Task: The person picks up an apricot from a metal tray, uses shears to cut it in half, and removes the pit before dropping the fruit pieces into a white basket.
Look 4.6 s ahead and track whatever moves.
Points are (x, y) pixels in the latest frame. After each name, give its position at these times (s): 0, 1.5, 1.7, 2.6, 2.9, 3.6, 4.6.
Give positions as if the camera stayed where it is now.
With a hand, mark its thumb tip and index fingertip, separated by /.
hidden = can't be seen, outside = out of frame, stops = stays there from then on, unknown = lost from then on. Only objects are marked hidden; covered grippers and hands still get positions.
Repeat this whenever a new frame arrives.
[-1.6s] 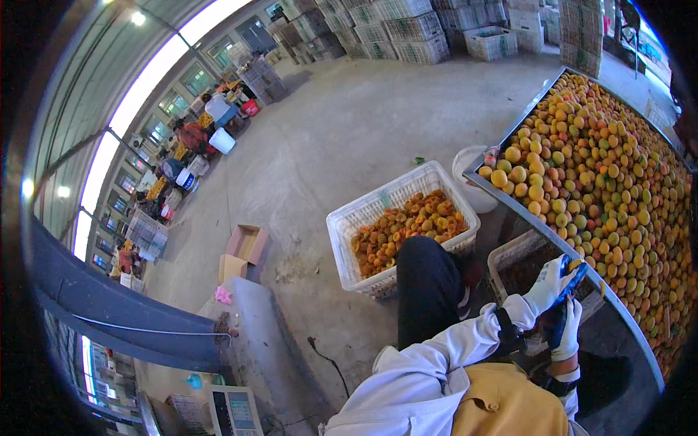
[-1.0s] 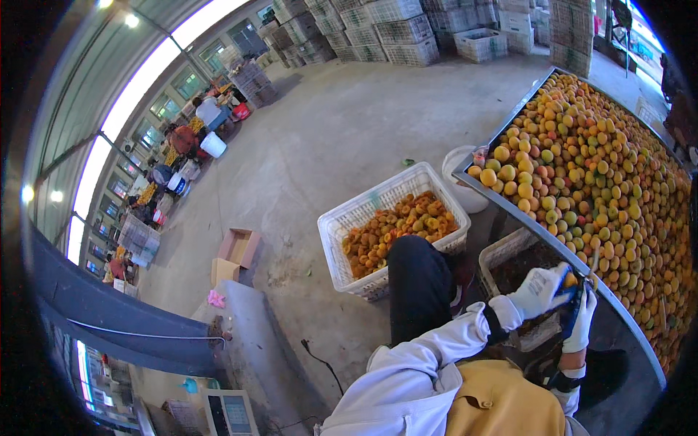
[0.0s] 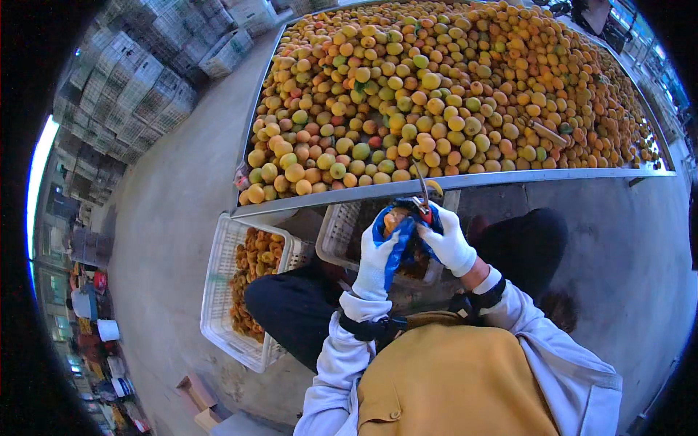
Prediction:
red-handled cutting tool with curved blade: (424, 206) (483, 180) (471, 179) (435, 190) (420, 200) (416, 212) (411, 219)
orange apricot: (394, 220) (409, 225) (411, 230) (395, 206) (393, 211) (373, 228) hidden
left hand: (403, 221)/(404, 205) (421, 223)/(418, 221) (414, 230)/(411, 224) (398, 216)/(390, 193) (388, 226)/(383, 197) (384, 231)/(378, 218) (339, 166)/(336, 145)
right hand: (412, 225)/(409, 205) (471, 171)/(459, 188) (459, 173)/(450, 184) (423, 189)/(416, 199) (401, 212)/(402, 217) (399, 231)/(406, 228) (412, 235)/(419, 223)

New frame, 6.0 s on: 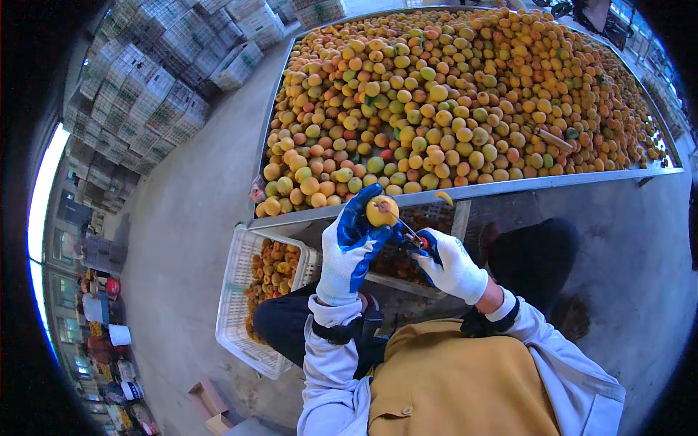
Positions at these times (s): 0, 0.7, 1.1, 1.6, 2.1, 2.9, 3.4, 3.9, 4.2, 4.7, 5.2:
red-handled cutting tool with curved blade: (417, 238) (417, 228) (415, 226) (417, 228) (415, 231) (422, 231) (444, 223) (431, 208) (399, 169) (311, 180) (284, 215)
yellow apricot: (382, 211) (401, 208) (403, 209) (405, 210) (418, 218) (416, 221) (391, 212) (414, 228) hidden hidden hidden
left hand: (385, 225)/(377, 191) (388, 209)/(403, 200) (391, 208)/(410, 202) (414, 213)/(414, 208) (413, 216)/(423, 213) (416, 214)/(421, 222) (397, 216)/(395, 203) (421, 237)/(406, 202) (383, 233)/(345, 204) (277, 253)/(259, 242) (283, 261)/(273, 254)
right hand: (413, 259)/(418, 246) (409, 246)/(407, 231) (409, 243)/(411, 236) (408, 247)/(408, 245) (407, 248)/(409, 257) (419, 249)/(402, 247) (432, 235)/(429, 233) (422, 213)/(413, 211) (396, 184)/(383, 177) (312, 195)/(306, 178) (295, 222)/(278, 205)

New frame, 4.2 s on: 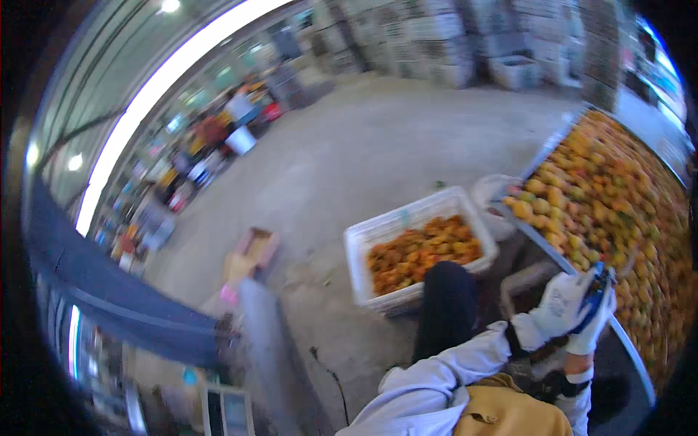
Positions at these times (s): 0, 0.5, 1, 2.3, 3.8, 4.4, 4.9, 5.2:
red-handled cutting tool with curved blade: (613, 276) (564, 226) (537, 227) (594, 282) (637, 325) (634, 341) (633, 352) (634, 344)
yellow apricot: hidden hidden hidden (530, 264) (580, 322) (586, 335) (590, 341) (598, 334)
left hand: (588, 301)/(593, 265) (529, 246)/(523, 227) (500, 250)/(501, 239) (526, 272)/(532, 254) (588, 314)/(589, 311) (592, 317)/(594, 320) (598, 321)/(599, 323) (601, 327)/(604, 322)
right hand: (605, 282)/(601, 271) (557, 234)/(560, 220) (535, 238)/(544, 218) (583, 288)/(578, 281) (634, 310)/(626, 309) (633, 325)/(626, 326) (635, 332)/(624, 333) (636, 329)/(623, 340)

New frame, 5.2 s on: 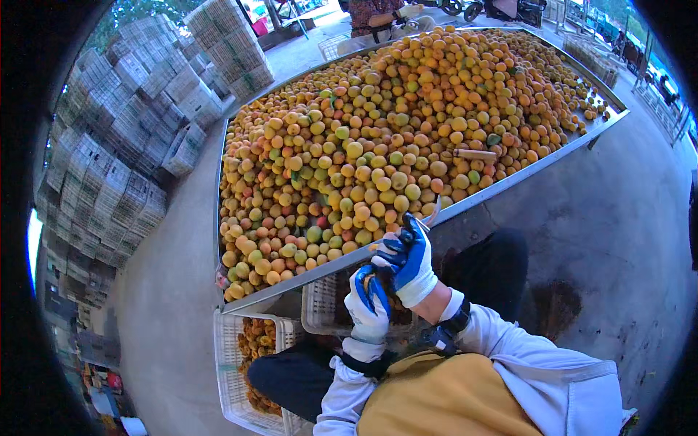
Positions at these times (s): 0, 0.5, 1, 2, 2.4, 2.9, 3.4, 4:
red-handled cutting tool with curved blade: (426, 223) (440, 229) (422, 235) (381, 290) (389, 274) (377, 284) (388, 273) (363, 287)
yellow apricot: (377, 283) (381, 285) (386, 292) (371, 321) (275, 319) hidden hidden hidden
pinkish-orange apricot: hidden hidden hidden hidden hidden hidden (314, 207) (335, 267)
left hand: (370, 279)/(370, 269) (370, 275)/(371, 264) (393, 294)/(380, 272) (371, 294)/(385, 296) (284, 320)/(275, 315) (288, 253)/(280, 232) (315, 219)/(312, 201) (343, 283)/(329, 253)
right hand: (410, 216)/(410, 241) (417, 219)/(411, 247) (409, 225)/(413, 251) (381, 301)/(373, 286) (382, 288)/(384, 279) (376, 296)/(378, 286) (386, 287)/(392, 279) (366, 306)/(368, 296)

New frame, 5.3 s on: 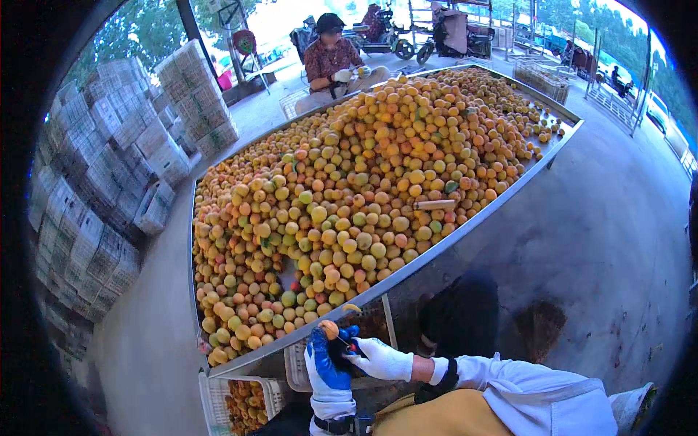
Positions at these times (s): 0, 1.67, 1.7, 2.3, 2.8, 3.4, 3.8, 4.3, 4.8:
red-handled cutting tool with curved blade: (347, 343) (364, 323) (361, 322) (346, 322) (369, 291) (372, 306) (366, 292) (354, 320) (350, 330)
pinkish-orange apricot: (328, 329) (349, 338) (344, 341) (330, 351) (344, 348) (346, 342) (347, 348) (317, 338) hidden
left hand: (322, 336)/(334, 326) (343, 340)/(342, 331) (335, 339)/(338, 332) (314, 346)/(326, 336) (329, 347)/(343, 343) (336, 341)/(349, 338) (333, 337)/(345, 337) (302, 337)/(319, 333) (294, 355)/(282, 352)
right hand: (345, 356)/(343, 352) (356, 338)/(352, 340) (356, 338)/(352, 338) (342, 336)/(339, 327) (349, 294)/(345, 302) (353, 305)/(346, 314) (356, 293)/(358, 313) (342, 330)/(347, 336) (343, 346)/(350, 342)

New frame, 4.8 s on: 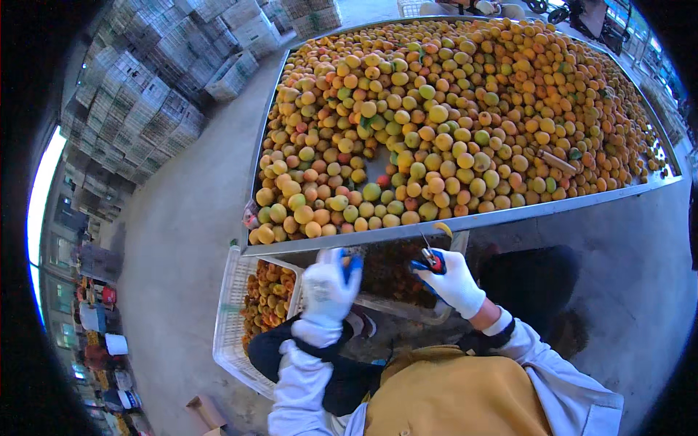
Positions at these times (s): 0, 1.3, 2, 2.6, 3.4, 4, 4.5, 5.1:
red-handled cutting tool with curved blade: (430, 255) (427, 255) (408, 282) (418, 294) (428, 269) (428, 267) (446, 275) (445, 258)
bright orange apricot: hidden (340, 168) (358, 248) (389, 278) (415, 261) (413, 251) (407, 244) (418, 275)
left hand: (355, 263)/(342, 255) (338, 173)/(328, 158) (364, 270)/(355, 228) (385, 300)/(386, 263) (405, 268)/(405, 243) (418, 254)/(422, 251) (413, 249)/(415, 239) (408, 260)/(416, 262)
right hand: (415, 271)/(423, 268) (421, 272)/(426, 266) (414, 306)/(410, 285) (422, 318)/(424, 309) (424, 290)/(422, 284) (419, 289)/(415, 287) (445, 275)/(439, 275) (432, 280)/(428, 272)

